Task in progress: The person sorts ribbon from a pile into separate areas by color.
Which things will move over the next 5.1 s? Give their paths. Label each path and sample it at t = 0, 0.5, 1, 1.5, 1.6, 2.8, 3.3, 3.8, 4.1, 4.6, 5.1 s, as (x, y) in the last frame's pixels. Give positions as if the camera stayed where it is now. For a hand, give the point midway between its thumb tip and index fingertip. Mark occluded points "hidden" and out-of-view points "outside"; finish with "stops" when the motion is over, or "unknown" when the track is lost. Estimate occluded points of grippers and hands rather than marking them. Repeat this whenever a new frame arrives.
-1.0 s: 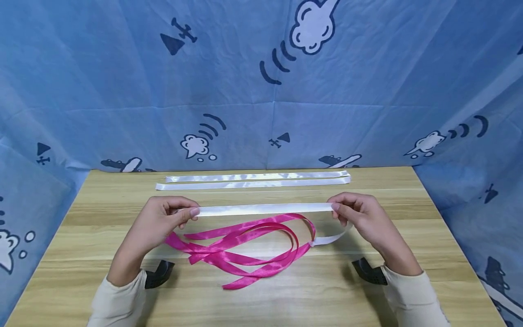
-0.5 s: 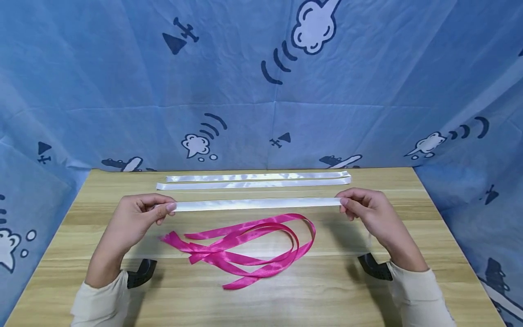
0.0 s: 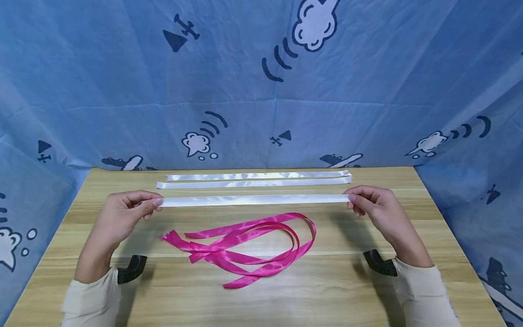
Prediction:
white satin ribbon: (256, 200) (255, 200) (256, 199) (256, 196) (255, 196) (253, 188) stops
left hand: (171, 200) (162, 201) (163, 201) (164, 198) (164, 196) (176, 193) (180, 194) stops
right hand: (356, 196) (362, 193) (365, 192) (367, 190) (366, 189) (346, 187) stops

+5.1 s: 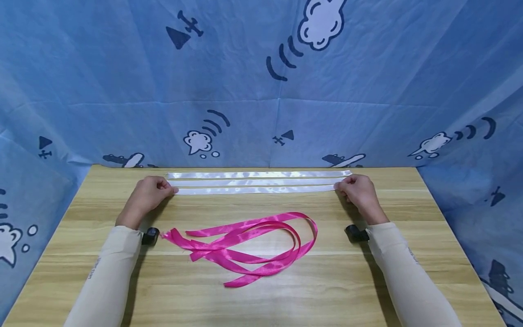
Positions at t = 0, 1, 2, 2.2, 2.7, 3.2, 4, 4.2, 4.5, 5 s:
pink satin ribbon: (301, 215) (301, 215) (301, 215) (301, 215) (301, 215) (301, 215) (287, 217) stops
left hand: (182, 192) (178, 185) (226, 199) (235, 202) (252, 207) (265, 212) (283, 215) (287, 216) (292, 218) (291, 220)
right hand: (347, 186) (363, 185) (351, 196) (345, 198) (333, 204) (315, 210) (306, 215) (304, 215) (303, 215) (299, 214)

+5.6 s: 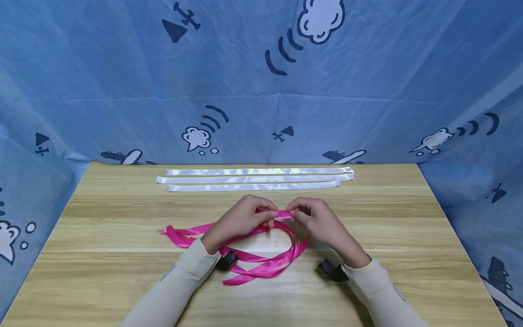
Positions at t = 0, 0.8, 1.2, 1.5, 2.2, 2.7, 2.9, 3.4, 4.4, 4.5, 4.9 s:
pink satin ribbon: (284, 214) (283, 210) (282, 211) (281, 209) (272, 201) (264, 198) (261, 199) (253, 200) (244, 198) stops
left hand: (287, 216) (270, 215) (258, 217) (245, 216) (212, 204) (185, 202) (175, 203) (154, 205) (120, 201) (121, 202) (128, 204)
right hand: (298, 214) (312, 210) (323, 209) (332, 206) (351, 197) (357, 194) (359, 193) (364, 192) (384, 190) stops

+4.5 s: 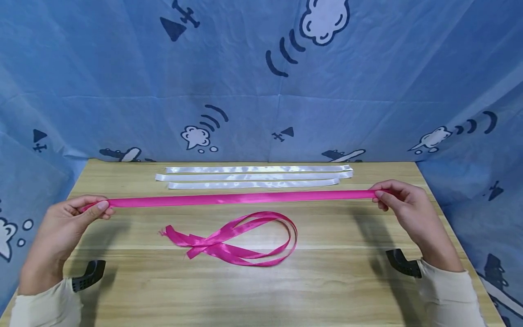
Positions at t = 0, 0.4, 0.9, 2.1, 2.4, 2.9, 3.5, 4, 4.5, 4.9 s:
left hand: (121, 202) (128, 204) (141, 200) (153, 204) (152, 204) (153, 203) (152, 190) (184, 194) (225, 204) (250, 214)
right hand: (383, 190) (382, 191) (373, 193) (364, 198) (364, 198) (366, 196) (370, 191) (357, 194) (335, 205) (315, 213)

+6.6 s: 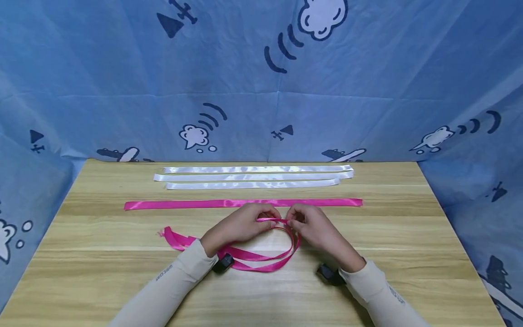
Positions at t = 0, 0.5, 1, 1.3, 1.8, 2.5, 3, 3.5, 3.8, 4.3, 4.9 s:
pink satin ribbon: (278, 221) (281, 223) (280, 225) (281, 225) (283, 222) (273, 220) (260, 221) (246, 220) (240, 219) (231, 218) (230, 213)
left hand: (288, 223) (287, 223) (281, 224) (276, 226) (258, 226) (216, 225) (177, 224) (144, 223) (125, 221) (97, 218) (84, 215)
right hand: (297, 223) (296, 221) (298, 224) (303, 225) (326, 219) (346, 214) (356, 214) (362, 213) (368, 213) (376, 212) (389, 205)

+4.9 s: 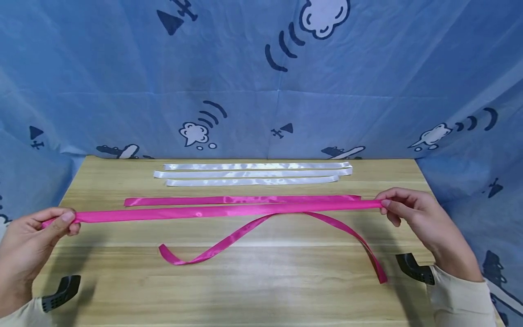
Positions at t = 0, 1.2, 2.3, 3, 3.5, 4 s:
pink satin ribbon: (230, 211) (241, 201) (245, 208) stops
left hand: (86, 212) (115, 201) (135, 203) (135, 205) (133, 206) (129, 199)
right hand: (387, 202) (385, 196) (376, 205) (376, 210) (378, 208) (391, 202)

